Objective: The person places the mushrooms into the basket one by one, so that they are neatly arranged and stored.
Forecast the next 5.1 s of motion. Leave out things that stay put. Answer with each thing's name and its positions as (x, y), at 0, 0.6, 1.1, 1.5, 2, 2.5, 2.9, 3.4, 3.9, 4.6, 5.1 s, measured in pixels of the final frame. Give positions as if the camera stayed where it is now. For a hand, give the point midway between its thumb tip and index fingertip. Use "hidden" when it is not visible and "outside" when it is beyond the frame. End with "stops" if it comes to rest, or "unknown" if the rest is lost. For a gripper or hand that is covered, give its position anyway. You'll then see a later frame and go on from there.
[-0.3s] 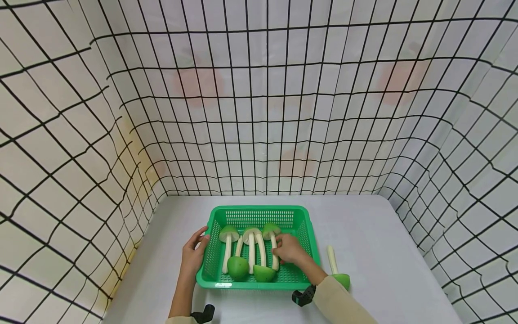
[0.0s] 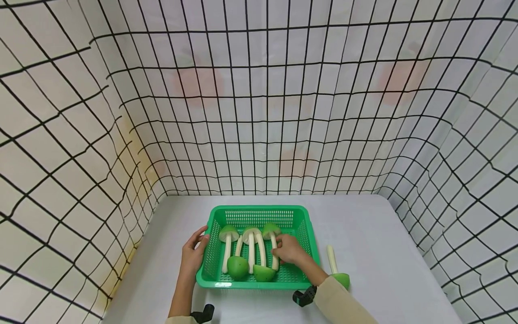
right hand: (276, 244) (281, 241) (283, 234) (291, 227) (303, 224) (317, 226) (327, 229) (337, 235) (340, 242) (338, 250) (333, 253)

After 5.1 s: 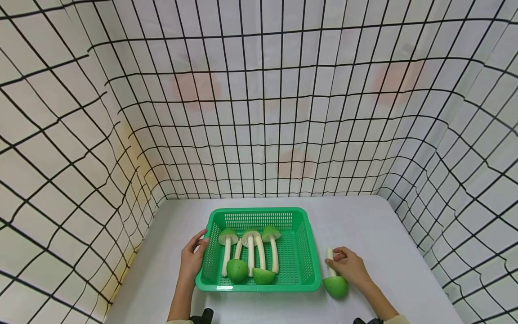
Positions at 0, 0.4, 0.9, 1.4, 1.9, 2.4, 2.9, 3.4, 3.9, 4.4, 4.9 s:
green-capped mushroom with white stem: (333, 274) (334, 276) (336, 273) (338, 267) (339, 258) (332, 249) (320, 242) (308, 241) (297, 246) (289, 250) (285, 256)
right hand: (333, 254) (333, 256) (336, 254) (338, 247) (340, 237) (334, 227) (322, 220) (309, 219) (297, 224) (290, 227) (286, 233)

